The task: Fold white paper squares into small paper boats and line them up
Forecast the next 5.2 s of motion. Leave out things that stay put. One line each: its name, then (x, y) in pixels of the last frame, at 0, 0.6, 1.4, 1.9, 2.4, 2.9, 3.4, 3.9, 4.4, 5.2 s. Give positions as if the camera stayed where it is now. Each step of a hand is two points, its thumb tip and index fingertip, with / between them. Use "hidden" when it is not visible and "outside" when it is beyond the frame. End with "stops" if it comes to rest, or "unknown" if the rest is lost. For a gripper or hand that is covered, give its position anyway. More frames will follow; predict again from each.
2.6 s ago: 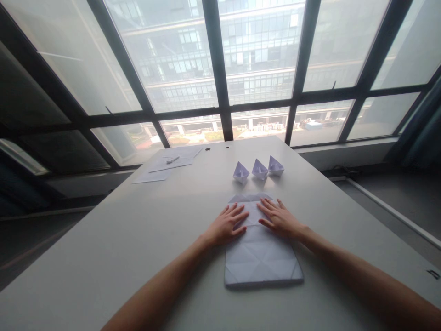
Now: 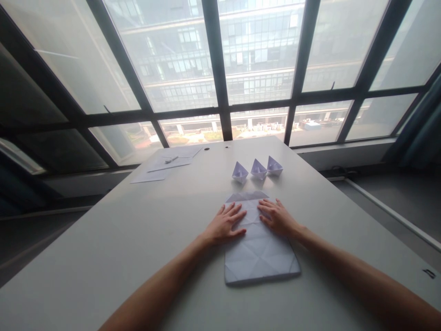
creased white paper sheet: (257, 237) (257, 236) (254, 232) (248, 224) (254, 221) (255, 223) (252, 224) (254, 224) (252, 226) (256, 229)
left hand: (245, 231)/(248, 212) (246, 233)/(248, 211) (242, 224)/(246, 215) (233, 208)/(231, 205) (235, 211)/(237, 202) (249, 233)/(251, 213) (250, 232)/(251, 211) (249, 231)/(251, 211) (243, 222)/(249, 219) (244, 222)/(242, 229)
right hand: (262, 217)/(255, 209) (261, 217)/(256, 209) (259, 224)/(255, 215) (265, 208)/(266, 210) (266, 203)/(267, 196) (266, 207)/(264, 194) (254, 225)/(251, 206) (257, 220)/(255, 204) (260, 217)/(259, 210) (262, 213)/(264, 213)

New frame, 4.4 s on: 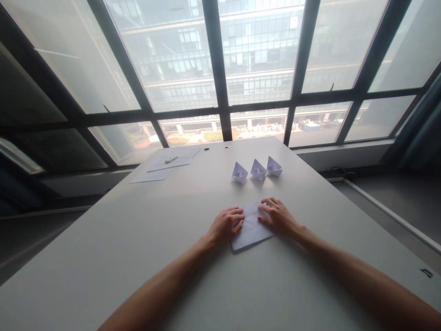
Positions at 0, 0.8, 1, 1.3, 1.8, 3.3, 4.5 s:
left hand: (242, 222)/(248, 220) (244, 222)/(242, 229) (245, 226)/(246, 227) (247, 232)/(253, 217) (247, 229)/(250, 215) (246, 228)/(249, 212) (247, 228)/(249, 212)
right hand: (259, 217)/(259, 211) (261, 213)/(264, 213) (262, 214)/(262, 213) (260, 219)/(255, 214) (258, 219)/(252, 219) (259, 220)/(253, 208) (258, 229)/(252, 208)

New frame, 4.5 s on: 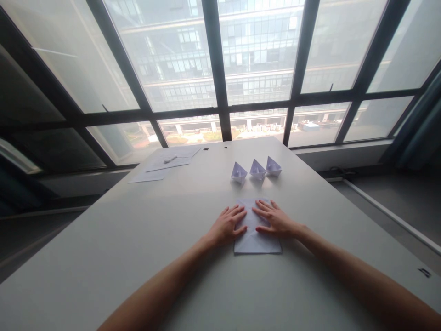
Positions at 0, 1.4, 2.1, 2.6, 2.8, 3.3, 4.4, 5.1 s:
creased white paper sheet: (256, 229) (250, 223) (252, 219) (252, 223) (251, 225) (250, 224) (252, 215) (251, 218)
left hand: (246, 229)/(249, 212) (242, 214)/(242, 214) (240, 219)/(246, 208) (249, 237)/(254, 214) (250, 237)/(254, 213) (250, 240)/(253, 212) (248, 232)/(250, 216) (244, 222)/(245, 223)
right hand: (257, 229)/(251, 208) (259, 216)/(254, 211) (261, 211)/(259, 194) (257, 219)/(250, 207) (254, 227)/(247, 209) unknown

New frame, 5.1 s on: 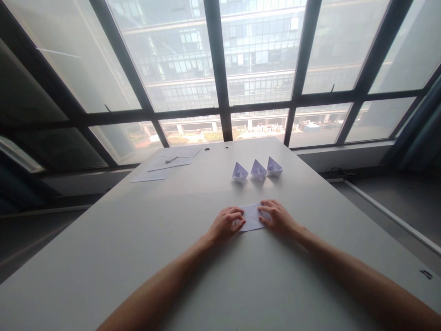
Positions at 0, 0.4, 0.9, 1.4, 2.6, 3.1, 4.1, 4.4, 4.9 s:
left hand: (245, 222)/(245, 223) (244, 227)/(251, 215) (244, 227)/(251, 215) (244, 227)/(251, 215) (244, 227)/(250, 215) (244, 227)/(250, 215) (244, 222)/(239, 204) (249, 233)/(249, 211) (248, 230)/(247, 211)
right hand: (260, 217)/(257, 210) (258, 221)/(250, 208) (256, 220)/(256, 203) (257, 220)/(255, 204) (257, 220)/(252, 207) (257, 221)/(252, 207) (258, 219)/(258, 203) (258, 219)/(257, 203) (255, 230)/(251, 214)

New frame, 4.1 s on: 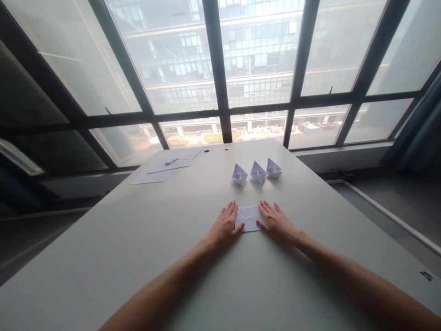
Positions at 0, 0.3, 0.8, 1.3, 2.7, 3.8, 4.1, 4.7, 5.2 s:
creased white paper sheet: (249, 219) (250, 219) (249, 220) (247, 220) (251, 231) (250, 239) (254, 233) (247, 233) (244, 237)
left hand: (244, 224)/(239, 206) (248, 235)/(248, 213) (247, 232)/(247, 212) (244, 220)/(242, 208) (234, 210)/(237, 221) (236, 222)/(240, 223) (246, 231)/(248, 228) (241, 217)/(245, 211) (238, 217)/(238, 209)
right hand: (257, 221)/(258, 205) (258, 221)/(257, 205) (255, 232)/(251, 216) (257, 223)/(253, 220) (259, 213)/(253, 213) (261, 216)/(257, 206) (263, 211)/(261, 201) (266, 203)/(258, 210) (252, 235)/(248, 237)

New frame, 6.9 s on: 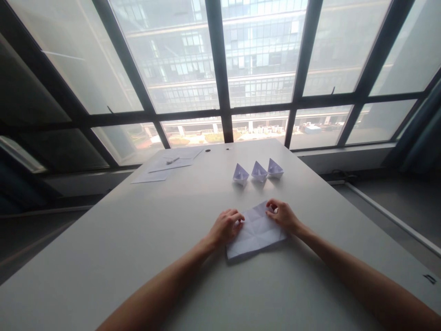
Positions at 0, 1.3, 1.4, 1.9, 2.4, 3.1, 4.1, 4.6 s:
left hand: (242, 224)/(246, 223) (245, 228)/(252, 217) (245, 228)/(252, 220) (246, 229)/(252, 220) (248, 232)/(257, 224) (246, 231)/(255, 220) (248, 232)/(257, 224) (247, 234)/(258, 225)
right hand: (268, 211)/(267, 209) (259, 228)/(257, 231) (259, 228)/(257, 231) (261, 223)/(258, 223) (261, 221)/(255, 214) (260, 220)/(254, 217) (264, 223)/(255, 217) (261, 231)/(252, 222)

